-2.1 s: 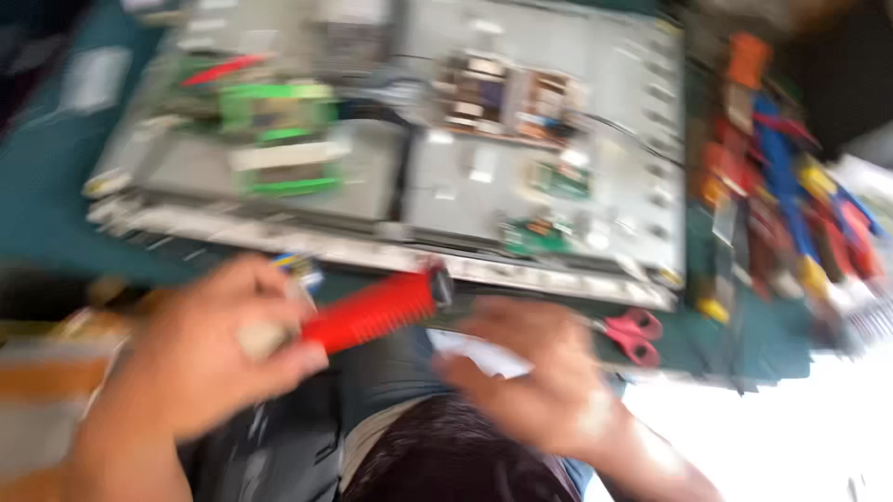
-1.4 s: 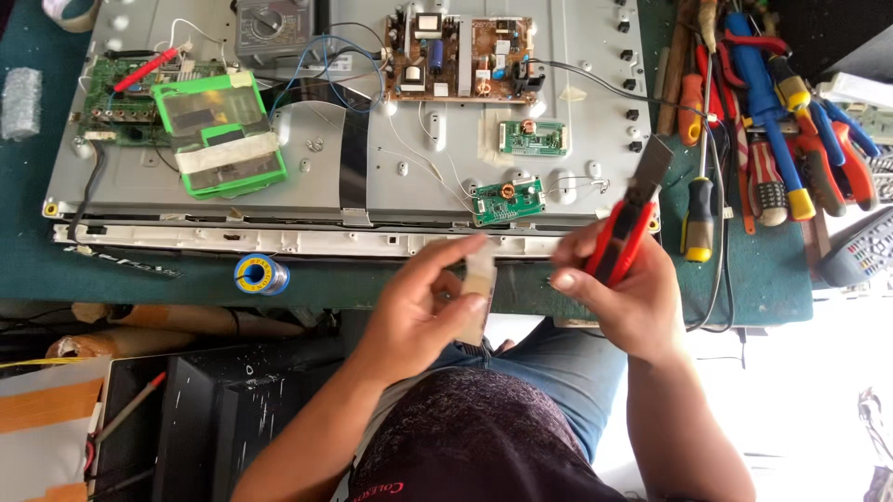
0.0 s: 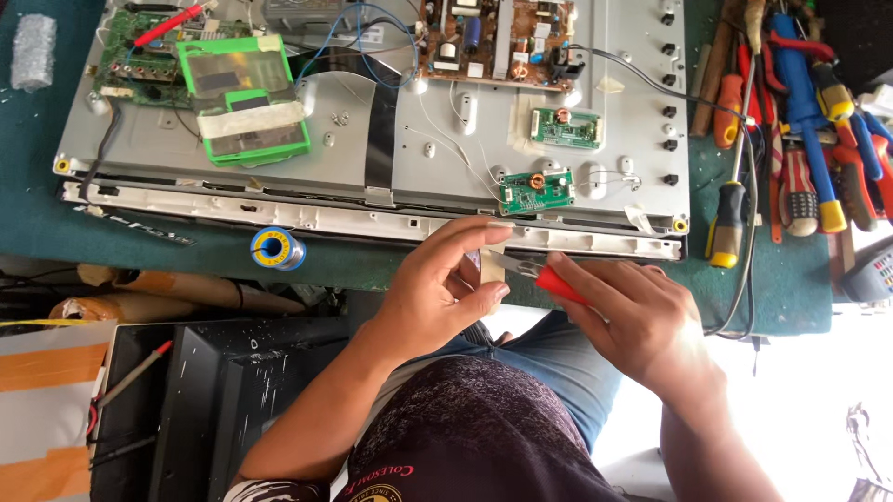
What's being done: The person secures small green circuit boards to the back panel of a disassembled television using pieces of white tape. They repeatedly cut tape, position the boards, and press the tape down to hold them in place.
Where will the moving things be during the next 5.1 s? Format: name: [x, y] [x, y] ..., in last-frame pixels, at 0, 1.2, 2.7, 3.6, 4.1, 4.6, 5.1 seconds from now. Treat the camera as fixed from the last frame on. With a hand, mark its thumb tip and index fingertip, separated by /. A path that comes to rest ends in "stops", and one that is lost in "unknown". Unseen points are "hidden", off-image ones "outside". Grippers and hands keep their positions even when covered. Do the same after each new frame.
red utility knife: [550, 278] [774, 161] [764, 180] stops
roll of masking tape: [483, 276] [429, 100] [415, 106] stops
left hand: [500, 287]/[501, 229] [468, 134]/[484, 86] [535, 132]/[544, 102] [531, 131]/[535, 98] [529, 133]/[538, 99] [530, 132]/[541, 98] [536, 134]/[545, 95]
right hand: [565, 290]/[553, 261] [763, 188]/[795, 153] [604, 144]/[641, 84] [600, 144]/[639, 86] [597, 146]/[634, 86] stops

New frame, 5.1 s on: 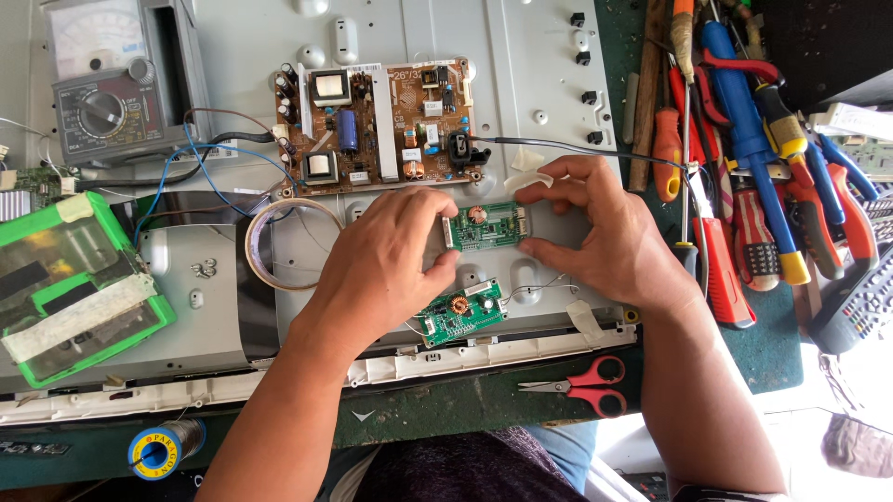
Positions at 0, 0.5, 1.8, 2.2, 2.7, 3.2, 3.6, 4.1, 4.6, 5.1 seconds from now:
small green circuit board: [486, 226] [357, 254] [335, 262] stops
piece of white tape: [529, 181] [527, 178] [524, 174] [545, 170] [547, 231] [539, 214] [541, 212] [532, 215] [528, 219] [524, 223]
left hand: [447, 252]/[447, 215] [312, 284]/[298, 237] [465, 254]/[490, 238] [458, 257]/[489, 240] [453, 258]/[497, 245] [451, 258]/[497, 242] [455, 260]/[501, 244] [458, 257]/[503, 243] [458, 258]/[502, 247] [458, 259]/[505, 237]
right hand: [524, 251]/[550, 178] [526, 251]/[549, 176] [525, 252]/[542, 185] [532, 241]/[553, 186] [567, 229]/[574, 220] [553, 217]/[564, 217] [561, 215]/[559, 214] [545, 214]/[551, 220] [533, 222]/[554, 222] [522, 225]/[558, 219]

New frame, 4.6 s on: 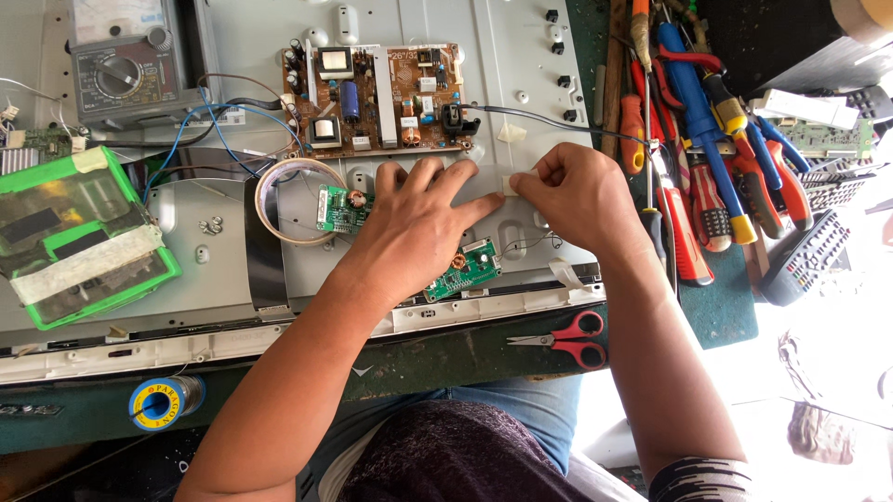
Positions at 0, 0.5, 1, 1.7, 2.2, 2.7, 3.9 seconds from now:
left hand: [453, 214]/[492, 205] [452, 216]/[495, 197] [454, 219]/[492, 200] [465, 208]/[497, 193] [469, 206]/[493, 194] [443, 213]/[444, 187] [452, 213]/[445, 193]
right hand: [518, 185]/[537, 187] [509, 189]/[540, 185] [525, 185]/[542, 180] [525, 185]/[560, 164] [531, 214]/[516, 183] [540, 214]/[518, 186] [525, 215]/[504, 188]

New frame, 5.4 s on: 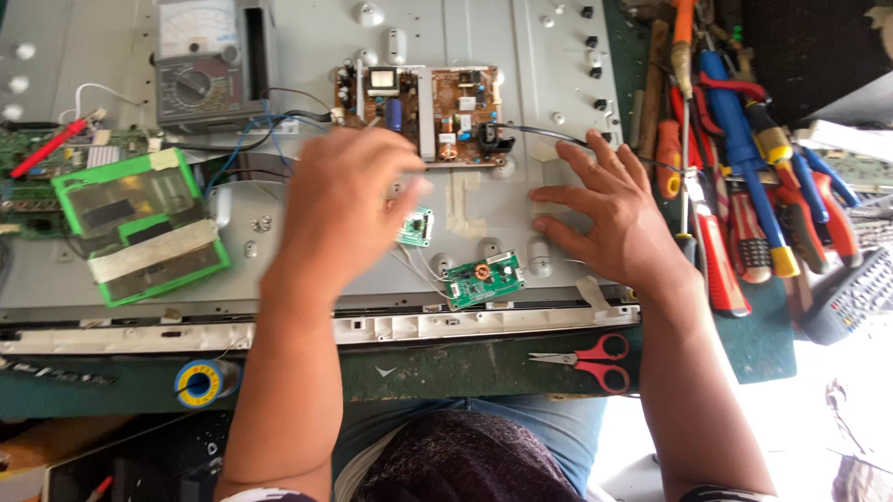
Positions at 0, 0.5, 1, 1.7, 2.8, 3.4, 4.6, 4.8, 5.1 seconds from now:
roll of masking tape: [340, 206] [340, 206] [340, 206] [340, 206] [340, 206] [340, 206] [415, 312] stops
small green circuit board: [407, 226] [397, 223] [503, 198] [510, 202] [529, 199] [553, 185] stops
left hand: [427, 183]/[418, 171] [399, 252]/[411, 203] [492, 221]/[501, 186] [470, 232]/[473, 190] [472, 229]/[471, 195] [253, 206]/[281, 164] [418, 379]/[427, 374] stops
right hand: [541, 222]/[536, 197] [563, 211]/[560, 180] [560, 208]/[562, 181] [540, 231]/[545, 189] [566, 218]/[564, 183] [655, 166]/[646, 152] [452, 375]/[465, 363] [452, 367]/[469, 342] [468, 359]/[469, 361]

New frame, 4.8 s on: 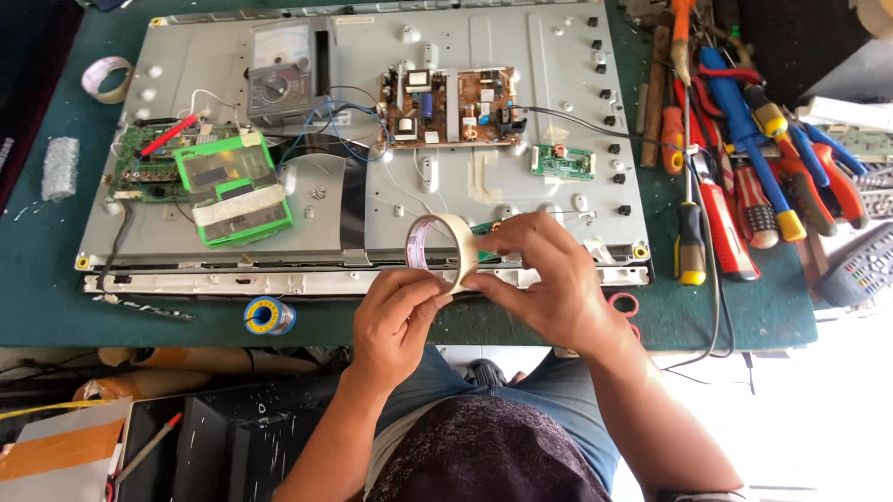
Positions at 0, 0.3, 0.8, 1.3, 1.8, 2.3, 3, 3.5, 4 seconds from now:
red utility knife: [723, 223] [723, 223] [723, 223] [723, 223] [715, 197] [719, 212] [562, 264] [501, 253] [731, 188]
roll of masking tape: [441, 252] [440, 255] [442, 254] [466, 251] [404, 256] [418, 248] [446, 251] [454, 255] [307, 183]
left hand: [444, 290]/[450, 287] [440, 290]/[446, 289] [457, 282]/[441, 255] [468, 265]/[477, 266] [419, 261]/[409, 213] [432, 259]/[421, 206] [461, 261]/[461, 204] [467, 264]/[480, 218] [361, 202]/[379, 144]
right hand: [465, 271]/[478, 246] [479, 268]/[479, 266] [472, 247]/[481, 253] [492, 241]/[501, 240] [717, 230]/[730, 234] [722, 248]/[741, 225] [556, 286]/[559, 246] [508, 269]/[499, 231] [720, 217]/[749, 176]

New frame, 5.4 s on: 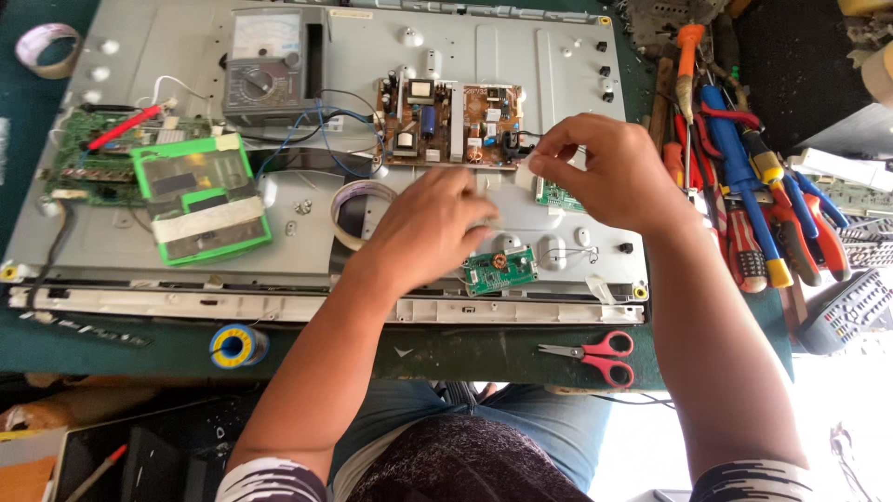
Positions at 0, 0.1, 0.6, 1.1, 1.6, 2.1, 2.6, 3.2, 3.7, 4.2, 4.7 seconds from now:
piece of white tape: [527, 173] [529, 173] [500, 193] [503, 173] [503, 176] [510, 184] [490, 195] [490, 204] stops
left hand: [485, 227]/[490, 216] [484, 234]/[487, 222] [479, 246]/[487, 219] [482, 244]/[493, 213] [483, 241]/[491, 218] [459, 177]/[463, 158] [483, 201]/[471, 174] [481, 210]/[467, 184] [480, 210]/[468, 184] [488, 214]/[467, 186] [485, 215]/[469, 202]
right hand: [538, 169]/[540, 157] [541, 165]/[542, 149] [504, 182]/[511, 175] [519, 215]/[515, 161] [518, 226]/[513, 168] [542, 191]/[514, 172] [496, 186]/[501, 177] [491, 192]/[493, 186] [492, 194]/[493, 187] [492, 208]/[493, 193] [493, 207]/[489, 174]

